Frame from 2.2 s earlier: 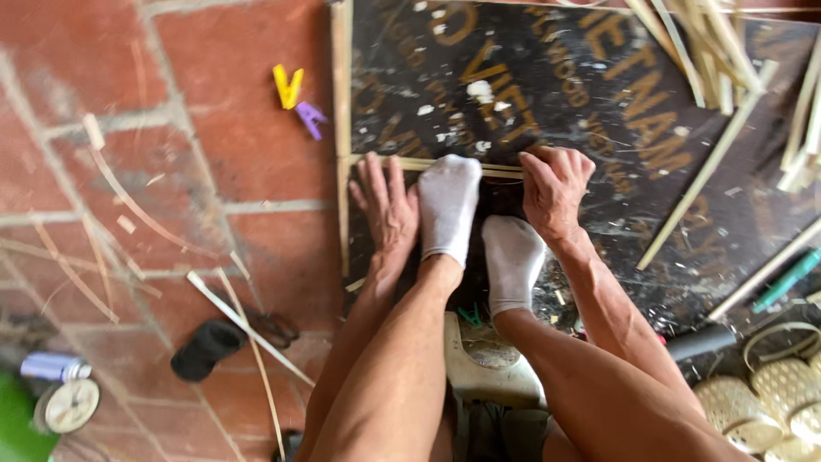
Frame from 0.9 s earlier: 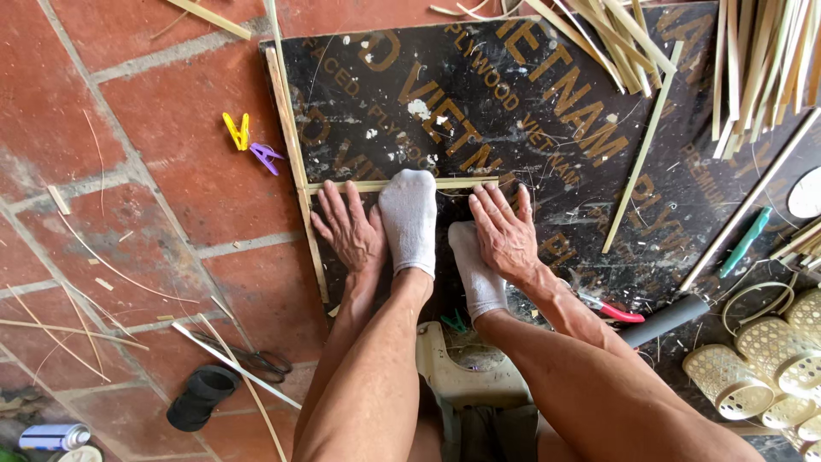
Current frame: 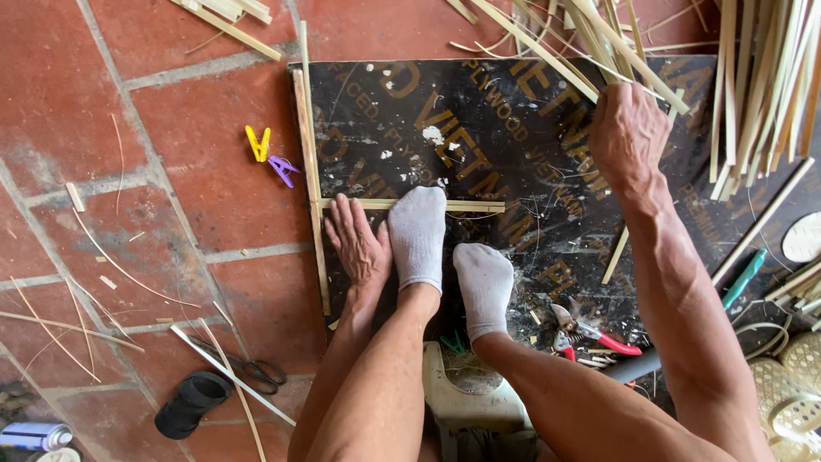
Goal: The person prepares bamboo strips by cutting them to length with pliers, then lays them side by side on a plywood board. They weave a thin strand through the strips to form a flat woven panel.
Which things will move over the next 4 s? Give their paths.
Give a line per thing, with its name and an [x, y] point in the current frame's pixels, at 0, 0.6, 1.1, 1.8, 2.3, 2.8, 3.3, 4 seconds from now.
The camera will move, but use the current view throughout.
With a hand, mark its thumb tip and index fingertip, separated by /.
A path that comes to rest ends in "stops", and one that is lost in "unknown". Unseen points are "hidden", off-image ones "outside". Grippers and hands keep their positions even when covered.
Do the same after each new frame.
flat bamboo strip: [584, 54] [423, 169] [410, 175] [412, 180] [410, 179] [409, 177] [407, 187] [417, 190]
right hand: [603, 93]/[608, 98] [512, 161]/[514, 158] [475, 168]/[477, 167] [474, 172]/[479, 171] [475, 170]/[475, 171] [468, 171]/[477, 170] [465, 186]/[470, 184] [533, 129]/[532, 117]

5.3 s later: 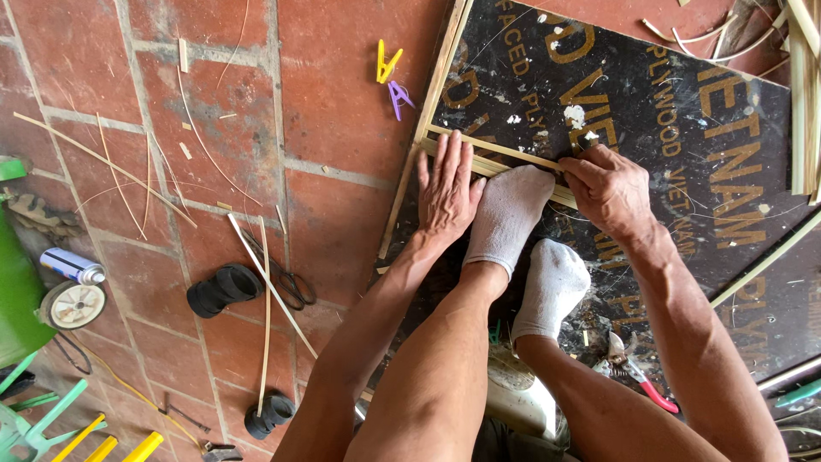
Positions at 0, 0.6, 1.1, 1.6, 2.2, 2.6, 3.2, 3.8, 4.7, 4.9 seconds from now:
flat bamboo strip: [511, 151] [511, 166] [521, 170] [521, 170] hidden hidden hidden hidden hidden hidden
flat bamboo strip: hidden hidden hidden hidden hidden hidden hidden outside [519, 153] [516, 151]
left hand: [480, 182]/[463, 142] [478, 187]/[466, 149] [473, 197]/[463, 160] [476, 193]/[470, 158] [480, 180]/[463, 142] [481, 178]/[458, 137] [476, 185]/[460, 146] [474, 186]/[460, 147] [483, 179]/[467, 143] [483, 178]/[468, 143]
right hand: [568, 170]/[563, 164] [561, 184]/[561, 176] outside [802, 123]/[798, 117] [584, 173]/[579, 168] [589, 172]/[582, 165] [646, 174]/[643, 161] outside [568, 167]/[553, 157] [562, 164]/[550, 155]

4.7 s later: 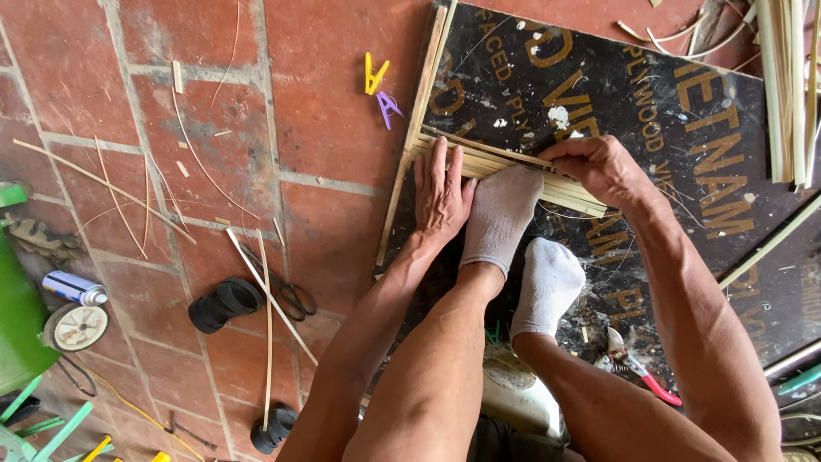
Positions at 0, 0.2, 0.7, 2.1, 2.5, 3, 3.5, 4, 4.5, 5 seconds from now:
flat bamboo strip: hidden hidden hidden hidden hidden hidden hidden outside [660, 86] [504, 126]
left hand: [474, 182]/[457, 147] [475, 180]/[457, 147] [475, 181]/[457, 144] [470, 183]/[448, 142] [457, 181]/[437, 141] [456, 170]/[438, 129] [460, 170]/[442, 129] [465, 176]/[448, 134] [471, 171]/[452, 132] [473, 170]/[453, 131]
right hand: [556, 165]/[541, 156] [550, 163]/[538, 155] [548, 156]/[538, 155] [535, 238]/[563, 197] [524, 226]/[560, 186] [508, 225]/[548, 179] [578, 205]/[578, 181] [808, 125]/[806, 156] [711, 140]/[705, 129] [579, 138]/[568, 130]

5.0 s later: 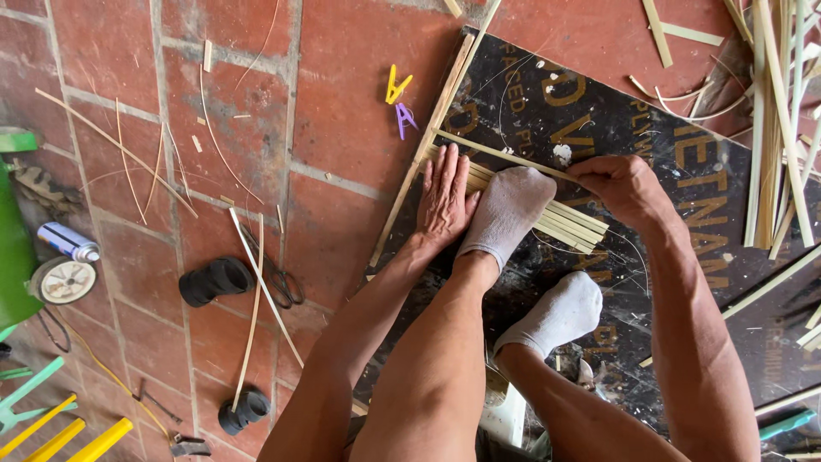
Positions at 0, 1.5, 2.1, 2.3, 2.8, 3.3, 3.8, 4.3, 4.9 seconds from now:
flat bamboo strip: [513, 158] [531, 193] [520, 194] [520, 194] [520, 194] hidden hidden hidden hidden
flat bamboo strip: hidden hidden [798, 188] [790, 158] [603, 123] [522, 169] [517, 167] [525, 182] [527, 188]
right hand: [582, 180]/[573, 171] [560, 208]/[568, 206] [722, 198]/[708, 218] [802, 211]/[810, 208] [659, 201]/[658, 196] [580, 194]/[576, 186] [575, 189]/[570, 183] [559, 202]/[560, 194] outside

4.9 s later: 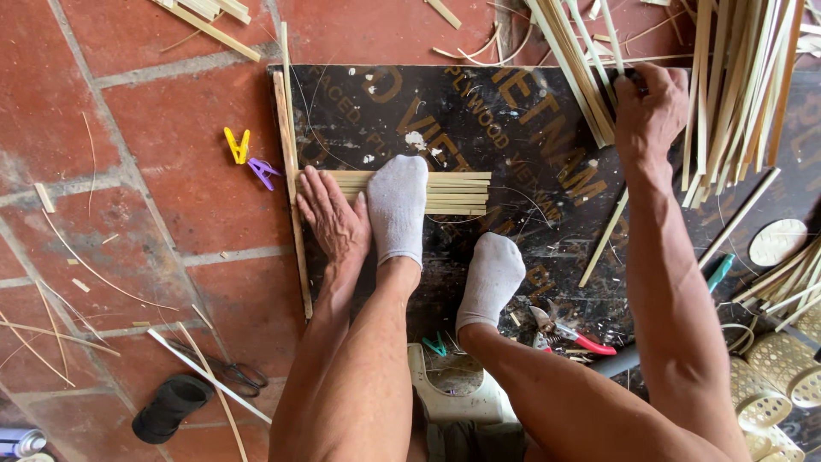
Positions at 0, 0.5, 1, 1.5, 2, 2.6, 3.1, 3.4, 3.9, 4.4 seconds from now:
flat bamboo strip: [613, 35] [524, 68] [382, 146] [385, 148] [400, 156] [398, 164] [393, 167] [393, 167] hidden hidden
flat bamboo strip: hidden hidden [575, 58] [575, 58] [575, 58] [575, 58] [585, 49] [599, 78] [387, 139] [384, 145]
left hand: [362, 194]/[322, 170] [368, 186]/[336, 160] [372, 185]/[339, 161] [371, 183]/[337, 158] [371, 189]/[334, 161] [364, 193]/[329, 164] [360, 191]/[325, 165] [363, 190]/[333, 160] [370, 180]/[336, 152] [371, 178]/[334, 154]
right hand: [625, 72]/[628, 59] [552, 87]/[545, 92] [424, 140]/[417, 133] [421, 143]/[414, 137] [425, 157]/[416, 146] [425, 165]/[421, 158] [615, 90]/[615, 88] [626, 103]/[618, 112] [471, 141]/[461, 135] [457, 139]/[451, 135]

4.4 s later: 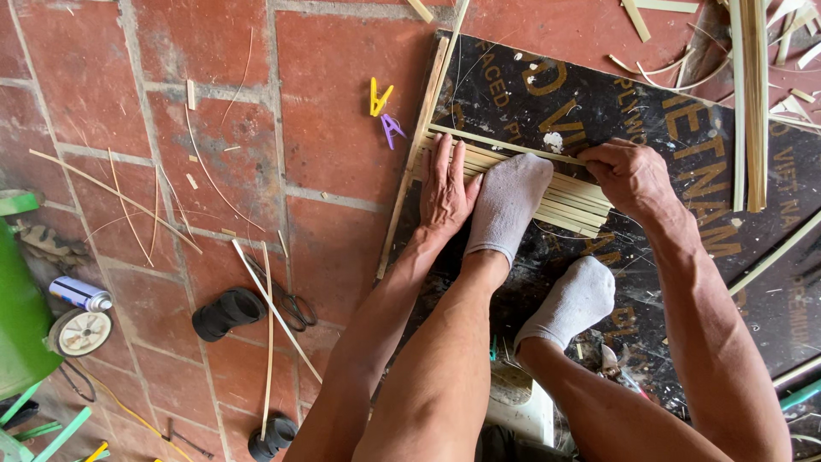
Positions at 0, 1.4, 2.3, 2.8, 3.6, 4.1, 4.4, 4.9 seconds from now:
flat bamboo strip: [511, 146] [510, 167] hidden hidden hidden hidden hidden hidden
flat bamboo strip: hidden [744, 102] [510, 142] [515, 144] [521, 156] [521, 157] [521, 157] hidden
flat bamboo strip: hidden hidden hidden hidden hidden hidden [758, 101] [516, 135]
left hand: [481, 175]/[457, 141] [466, 181]/[447, 144] [478, 168]/[458, 136] [479, 170]/[463, 132] [477, 170]/[458, 134] [463, 181]/[460, 150] [470, 172]/[469, 143] [477, 162]/[465, 128]
right hand: [588, 162]/[582, 156] [751, 172]/[755, 182] [574, 158]/[573, 151] [580, 158]/[580, 155] [570, 169]/[570, 163] [712, 159]/[731, 144] [770, 170]/[771, 164] [582, 156]/[580, 147]

